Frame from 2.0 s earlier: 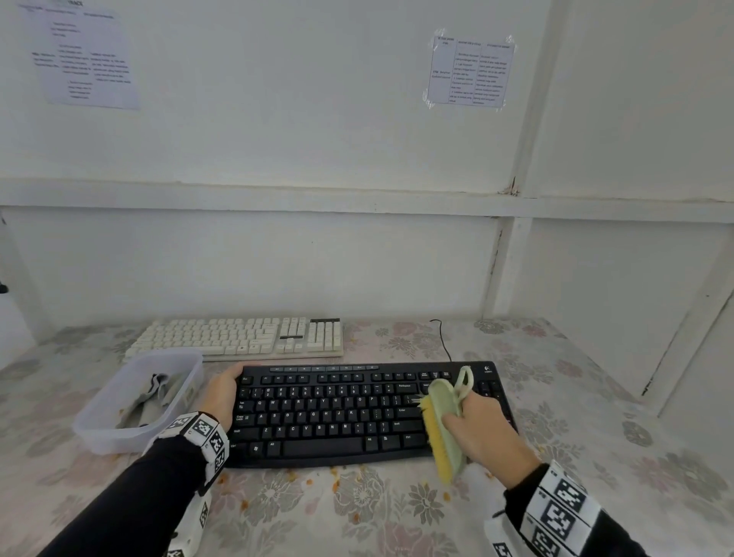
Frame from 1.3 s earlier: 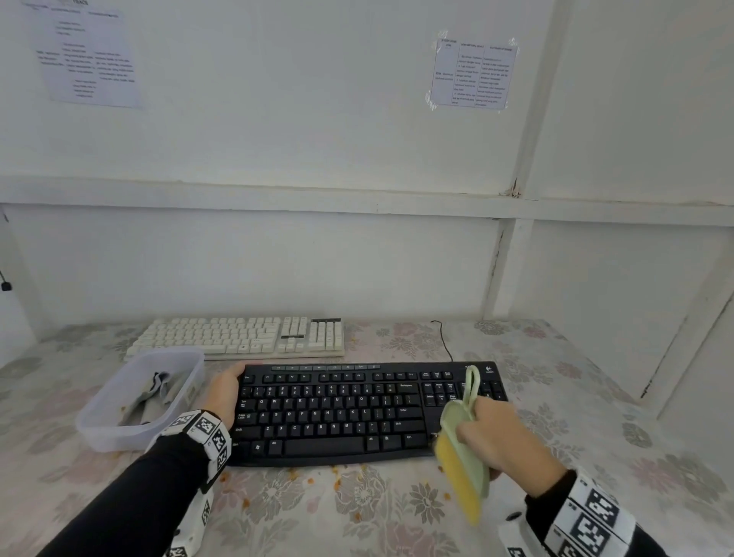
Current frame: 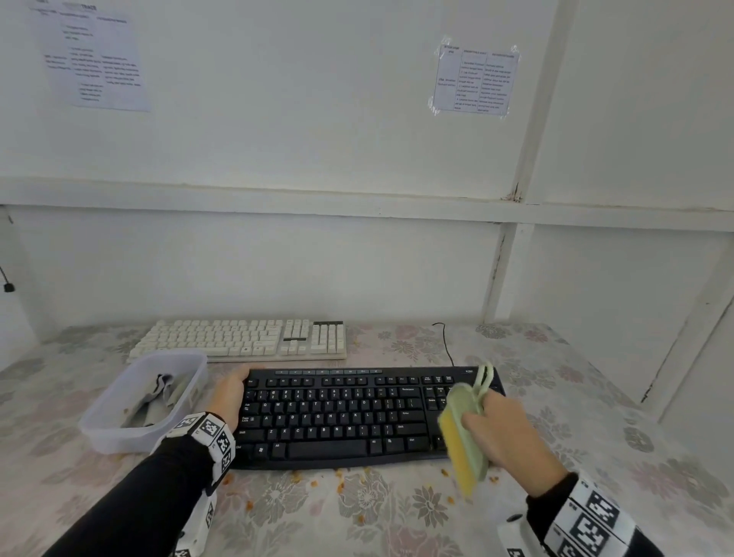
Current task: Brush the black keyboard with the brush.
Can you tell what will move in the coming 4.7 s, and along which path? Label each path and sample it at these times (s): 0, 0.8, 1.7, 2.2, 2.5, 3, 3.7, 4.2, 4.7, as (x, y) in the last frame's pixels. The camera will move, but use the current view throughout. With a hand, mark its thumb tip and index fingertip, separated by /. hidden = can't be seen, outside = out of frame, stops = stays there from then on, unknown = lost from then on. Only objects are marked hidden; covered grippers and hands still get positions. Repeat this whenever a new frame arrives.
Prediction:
green hand brush with yellow bristles: (464, 434) (482, 415) (493, 408) (515, 421) (407, 408) (300, 423) (260, 431) (416, 422) (525, 409)
left hand: (255, 370)/(269, 377) (256, 380)/(271, 381) (246, 404)/(263, 391) (247, 404)/(254, 390) (258, 413)/(262, 396) (258, 479)/(263, 398) (239, 479)/(260, 406) (236, 474)/(254, 395) (239, 480)/(257, 398)
right hand: (469, 414)/(476, 421) (480, 391)/(482, 397) (497, 380)/(499, 389) (508, 384)/(511, 387) (407, 397)/(413, 399) (308, 416)/(315, 415) (268, 419)/(274, 422) (427, 414)/(426, 413) (543, 392)/(545, 400)

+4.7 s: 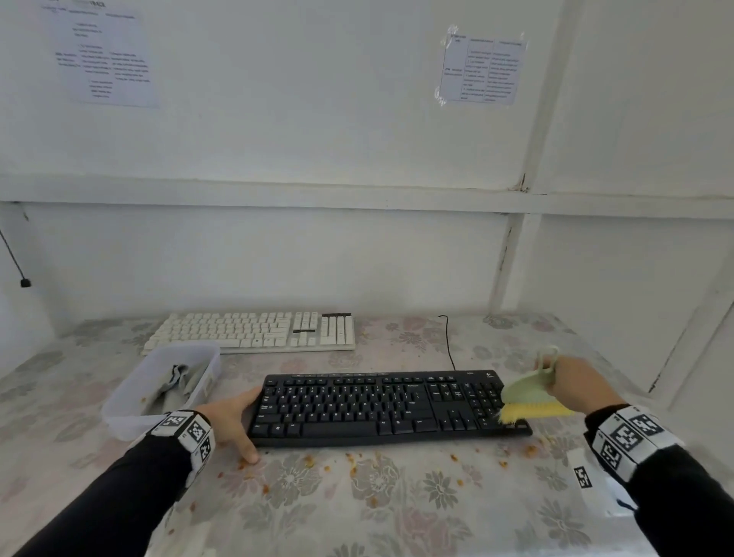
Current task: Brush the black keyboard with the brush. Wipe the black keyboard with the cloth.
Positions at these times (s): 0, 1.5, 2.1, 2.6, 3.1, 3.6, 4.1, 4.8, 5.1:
green hand brush with yellow bristles: (534, 396) (287, 321) (184, 336) (170, 372) (168, 386) stops
gray cloth: (174, 387) (174, 387) (174, 387) (174, 387) (174, 387) (167, 396) (175, 381) (211, 326) (254, 346)
left hand: (256, 465)/(270, 387) (223, 359)/(222, 333) (151, 380)/(146, 339) (135, 435)/(141, 364) (113, 435)/(159, 370) (118, 441)/(157, 373) (115, 434)/(151, 387) (143, 359)/(116, 344) (255, 359)/(245, 352)
right hand: (552, 379)/(554, 386) (271, 311)/(278, 305) (144, 334)/(161, 328) (117, 362)/(134, 369) (150, 366)/(168, 364) (170, 395)/(179, 384) (185, 344)/(183, 343) (241, 290)/(234, 287) (285, 297)/(273, 299)

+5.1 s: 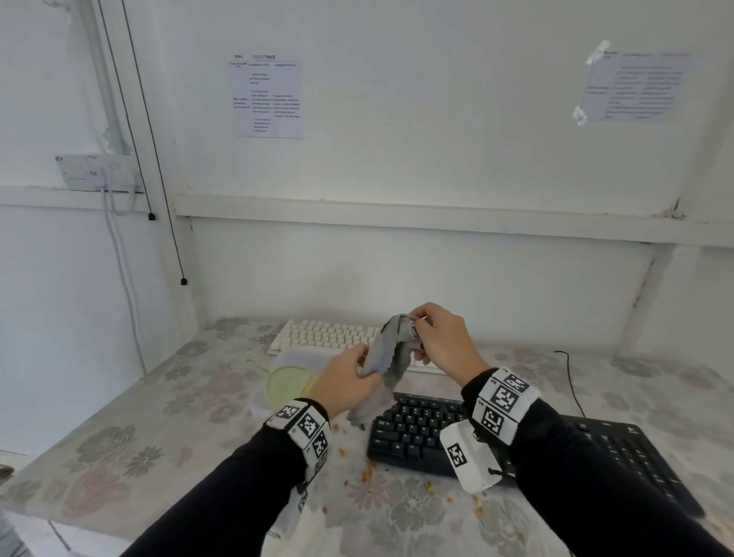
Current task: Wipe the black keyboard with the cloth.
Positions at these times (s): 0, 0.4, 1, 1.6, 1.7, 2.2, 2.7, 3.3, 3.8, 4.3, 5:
gray cloth: (385, 363) (439, 400) (462, 409) (465, 410) (463, 401) (467, 378) (467, 384) (458, 396) (442, 379) (452, 402) (440, 386)
black keyboard: (537, 448) (537, 448) (537, 448) (537, 448) (537, 448) (537, 448) (537, 448) (537, 448) (537, 448) (509, 452) (515, 448)
left hand: (386, 375)/(376, 367) (426, 384)/(409, 393) (450, 380)/(446, 380) (479, 362)/(481, 391) (479, 374)/(475, 384) (458, 367)/(463, 349) (429, 374)/(439, 375) (458, 386)/(449, 390) (443, 364)/(450, 369) (392, 386)/(383, 391) (390, 378)/(403, 388)
right hand: (421, 318)/(410, 319) (492, 385)/(483, 396) (490, 397)/(490, 400) (477, 363)/(469, 394) (479, 377)/(464, 388) (497, 376)/(503, 358) (507, 347)/(464, 359) (464, 374)/(465, 362) (428, 401)/(439, 345) (457, 401)/(453, 384) (444, 390)/(435, 370)

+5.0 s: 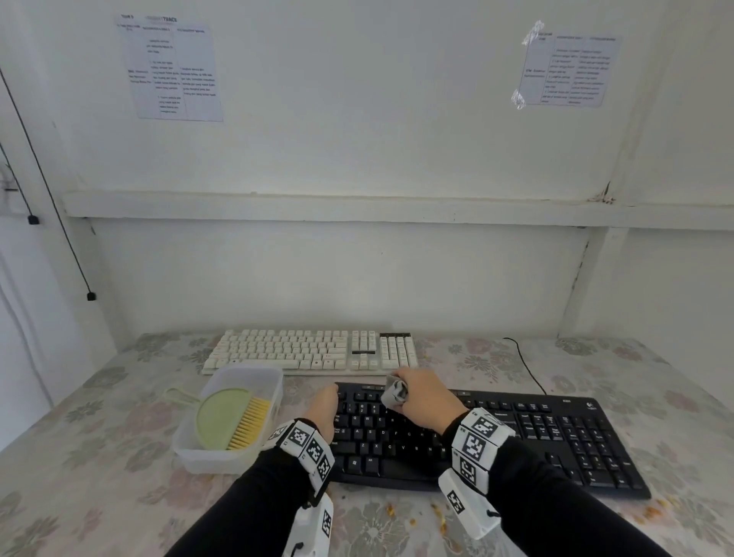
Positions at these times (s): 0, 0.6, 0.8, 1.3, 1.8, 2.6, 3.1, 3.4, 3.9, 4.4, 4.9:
gray cloth: (395, 393) (376, 389) (423, 388) (353, 387) (466, 390) (602, 388) (362, 392) (357, 405) (447, 408) (539, 407) (583, 382)
left hand: (341, 389)/(356, 398) (332, 382)/(348, 392) (330, 383)/(344, 390) (334, 381)/(348, 389) (328, 382)/(340, 387) (329, 383)/(342, 389) (336, 385)/(356, 392) (330, 385)/(351, 390) stops
right hand: (398, 400)/(388, 377) (386, 386)/(367, 367) (435, 386)/(414, 372) (363, 382)/(346, 364) (478, 391)/(454, 380) (612, 398)/(592, 379) (375, 400)/(352, 370) (365, 404)/(346, 382) (457, 408)/(434, 397) (547, 410)/(528, 407) (584, 400)/(578, 373)

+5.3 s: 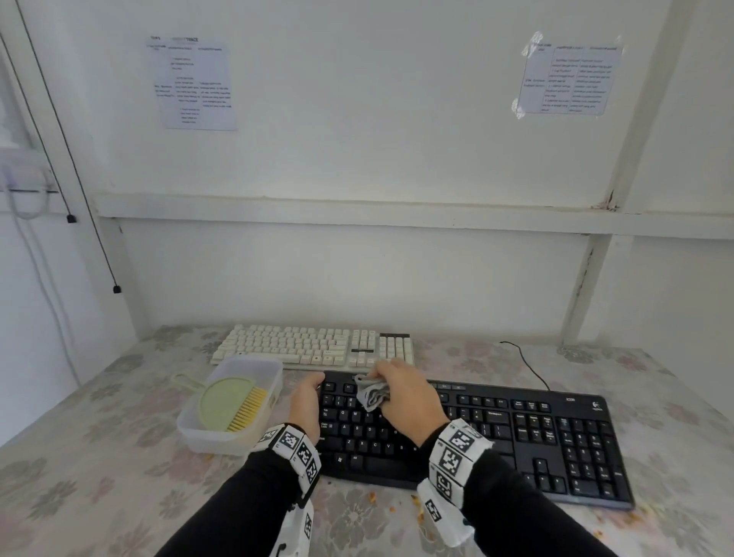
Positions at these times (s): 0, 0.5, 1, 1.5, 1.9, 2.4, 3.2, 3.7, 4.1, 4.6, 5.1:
gray cloth: (370, 392) (337, 409) (376, 411) (499, 420) (508, 411) (485, 448) (525, 475) (527, 492) (528, 498) (533, 483) (525, 451)
black keyboard: (466, 436) (463, 435) (465, 434) (458, 433) (457, 433) (457, 433) (453, 433) stops
left hand: (325, 377)/(343, 383) (323, 377)/(340, 384) (325, 375)/(343, 384) (326, 379)/(342, 385) (325, 374)/(338, 381) (325, 378)/(335, 383) (324, 375)/(324, 380) (324, 374)/(318, 379) stops
right hand: (382, 395)/(369, 377) (348, 408)/(337, 394) (383, 406)/(376, 401) (494, 421)/(506, 418) (497, 410)/(513, 409) (499, 440)/(490, 442) (523, 468)/(532, 465) (526, 481)/(531, 475) (530, 489)/(533, 482) (532, 472)/(537, 469) (521, 445)/(536, 439)

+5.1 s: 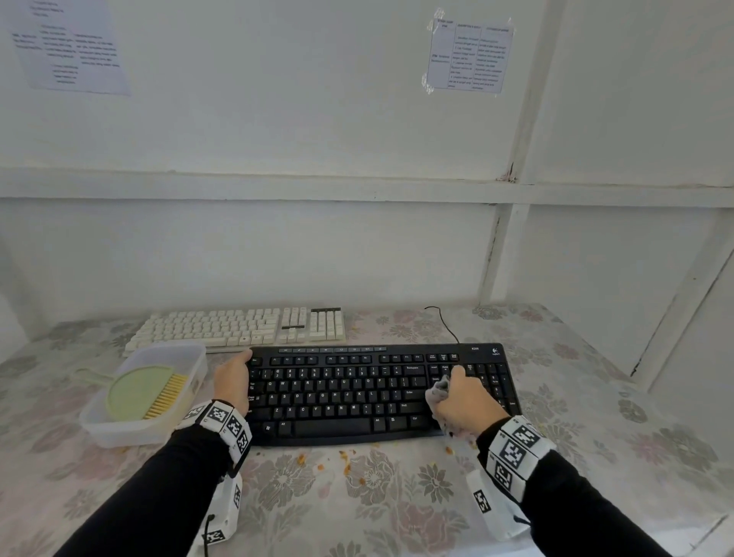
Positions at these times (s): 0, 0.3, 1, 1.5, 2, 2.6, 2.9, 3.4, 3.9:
gray cloth: (438, 396) (441, 363) (445, 362) (445, 391) (449, 400) (466, 373) (466, 394) (477, 384) (481, 378)
left hand: (250, 353)/(244, 358) (251, 352)/(247, 358) (250, 353)/(246, 358) (251, 347)/(254, 352) stops
right hand: (435, 391)/(447, 384) (437, 366)/(453, 352) (442, 371)/(454, 355) (442, 392)/(455, 383) (446, 396)/(456, 389) (462, 377)/(476, 364) (462, 397)/(475, 387) (474, 393)/(486, 380) (475, 387)/(487, 369)

